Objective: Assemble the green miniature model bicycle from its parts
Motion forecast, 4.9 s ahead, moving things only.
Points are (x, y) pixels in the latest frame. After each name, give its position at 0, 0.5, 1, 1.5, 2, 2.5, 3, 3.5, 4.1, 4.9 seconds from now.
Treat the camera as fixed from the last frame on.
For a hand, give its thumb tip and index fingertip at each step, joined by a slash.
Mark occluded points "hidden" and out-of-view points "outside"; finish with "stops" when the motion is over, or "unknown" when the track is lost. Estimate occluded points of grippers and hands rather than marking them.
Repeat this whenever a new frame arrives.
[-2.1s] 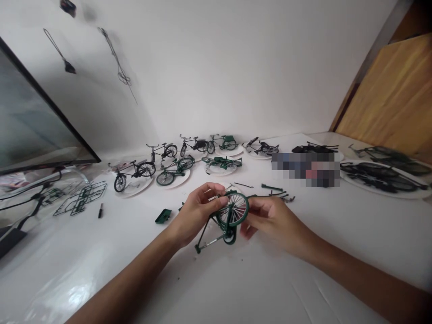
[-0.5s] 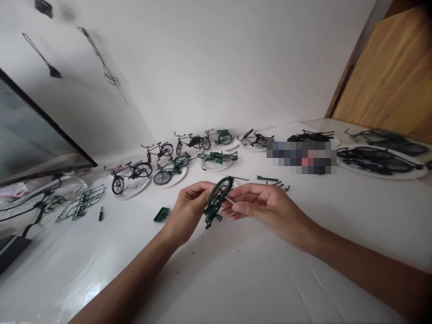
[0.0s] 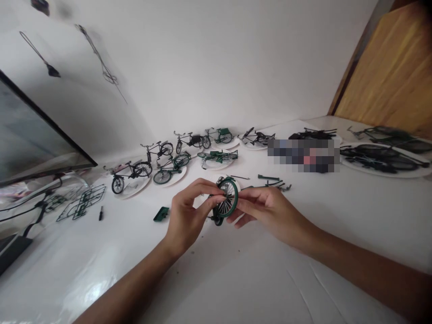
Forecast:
green model bicycle frame with rear wheel: (223, 201) (224, 203) (226, 191) (229, 180) (230, 185) (231, 189) (233, 194) (233, 205) (232, 199) (228, 188)
left hand: (223, 196)/(223, 196) (220, 201)/(224, 197) (174, 171)/(173, 161) (188, 176)/(191, 172) (216, 191)/(212, 183) (217, 191)/(219, 175) (216, 193)/(221, 190) (213, 207)/(210, 206) (213, 194)/(215, 199) (216, 193)/(218, 186)
right hand: (230, 198)/(229, 205) (231, 201)/(226, 204) (241, 200)/(235, 185) (242, 192)/(239, 174) (235, 199)/(230, 191) (234, 203)/(229, 199) (237, 208)/(232, 203) (243, 225)/(237, 222) (241, 213)/(235, 211) (238, 194)/(231, 194)

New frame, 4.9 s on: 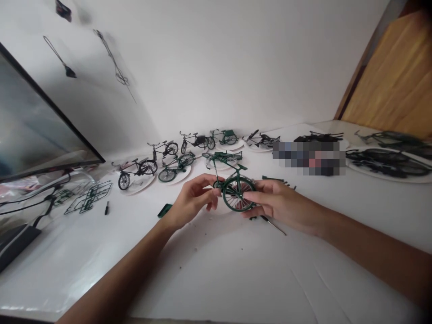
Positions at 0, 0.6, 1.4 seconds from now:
left hand: (222, 190)/(223, 184) (216, 196)/(216, 190) (218, 198)/(214, 197)
right hand: (243, 192)/(236, 192) (239, 201)/(235, 192) (238, 199)/(234, 190)

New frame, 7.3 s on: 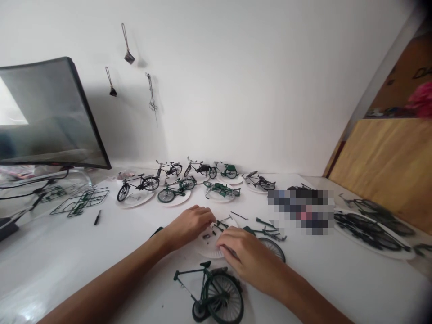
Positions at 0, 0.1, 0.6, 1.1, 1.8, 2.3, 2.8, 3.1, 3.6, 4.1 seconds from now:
thin silver metal pin: hidden hidden hidden hidden hidden hidden hidden (223, 219) (224, 226) (248, 265)
left hand: (212, 223)/(214, 223) (211, 218)/(214, 217) (205, 218)/(210, 217) (205, 219)/(212, 219) (207, 221)/(206, 225) (209, 223)/(210, 222) (213, 219)/(216, 218) (211, 217)/(215, 217) (225, 229)/(223, 222) (229, 265)/(235, 272)
right hand: (224, 245)/(218, 254) (224, 244)/(219, 252) (226, 238)/(220, 245) (230, 256)/(230, 264) (249, 220)/(252, 231) (240, 227)/(243, 240) (231, 229)/(231, 237) (229, 224)/(223, 220) (235, 232)/(227, 236) (255, 266)/(252, 271)

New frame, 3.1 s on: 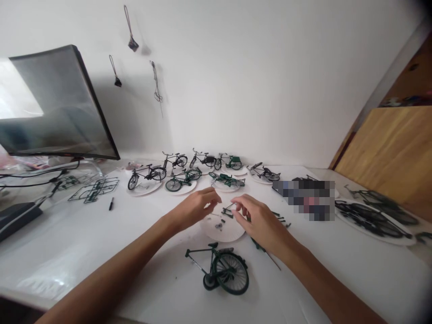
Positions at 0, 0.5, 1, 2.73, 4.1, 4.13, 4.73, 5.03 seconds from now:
green model bicycle frame with rear wheel: (219, 268) (219, 268) (221, 270) (221, 274) (216, 278) (216, 278) (216, 278) (214, 270)
thin silver metal pin: (229, 206) (232, 212) (253, 247) (248, 254) (235, 259) (235, 259) (231, 260) (229, 261)
left hand: (218, 205)/(222, 205) (232, 215)/(230, 208) (236, 246)/(242, 252) (225, 247)/(240, 261) (222, 248)/(236, 263) (222, 248)/(236, 263) (227, 246)/(236, 261) (223, 245)/(232, 253)
right hand: (235, 211)/(230, 207) (242, 217)/(234, 220) (260, 248)/(257, 252) (265, 260)/(256, 267) (255, 274)/(241, 278) (253, 272)/(240, 277) (250, 281)/(235, 286) (245, 279)/(235, 283)

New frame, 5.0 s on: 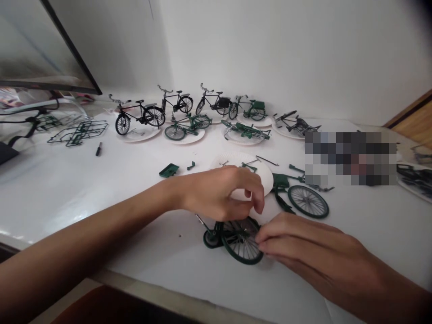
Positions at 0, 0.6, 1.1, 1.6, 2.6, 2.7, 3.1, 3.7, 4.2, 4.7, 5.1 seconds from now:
green model bicycle frame with rear wheel: (231, 236) (234, 236) (234, 237) (235, 240) (259, 208) (272, 212) (287, 178) (285, 172) (293, 169) (319, 156) (306, 166)
small black-handled screwdriver: (297, 212) (297, 212) (297, 212) (297, 212) (297, 212) (297, 212) (297, 212) (297, 212) (299, 218) (301, 224) (282, 209)
left hand: (246, 208)/(258, 219) (240, 223)/(246, 232) (243, 225)/(248, 235) (244, 229)/(248, 239) (271, 200)/(267, 208) (282, 205)/(278, 211) (244, 149)/(248, 148) (236, 165)/(236, 166) outside (293, 220)/(281, 217) (234, 163)/(234, 166)
right hand: (277, 252)/(262, 257) (262, 230)/(254, 237) (264, 235)/(257, 236) (264, 236)/(260, 245) (293, 197)/(280, 187) (289, 197)/(277, 178) (316, 171)/(297, 174) (302, 176)/(290, 171) (314, 172)/(303, 171) (339, 160)/(328, 160) (326, 168)/(312, 166)

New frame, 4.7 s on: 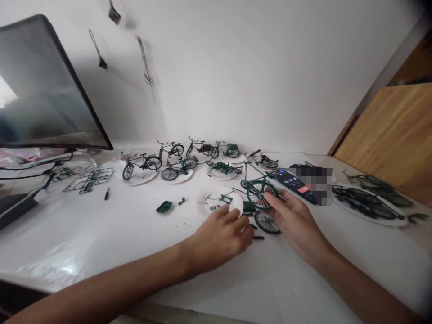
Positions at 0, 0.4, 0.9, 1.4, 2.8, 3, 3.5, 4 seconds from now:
green model bicycle frame with rear wheel: (258, 189) (253, 196) (236, 181) (233, 187) (232, 189) (231, 189) (233, 188) (228, 193)
small black-handled screwdriver: (254, 238) (243, 228) stops
left hand: (248, 235)/(243, 235) (214, 196)/(214, 198) (216, 197)/(217, 198) (217, 196)/(219, 196) (207, 189)/(210, 188) (208, 189)/(216, 189) (209, 187)/(212, 190) (227, 195)/(231, 195)
right hand: (265, 192)/(265, 191) (259, 197)/(259, 195) (242, 181)/(243, 179) (238, 191)/(241, 187) (236, 192)/(240, 189) (235, 193)/(238, 189) (237, 191)/(239, 190) (232, 195)/(229, 195)

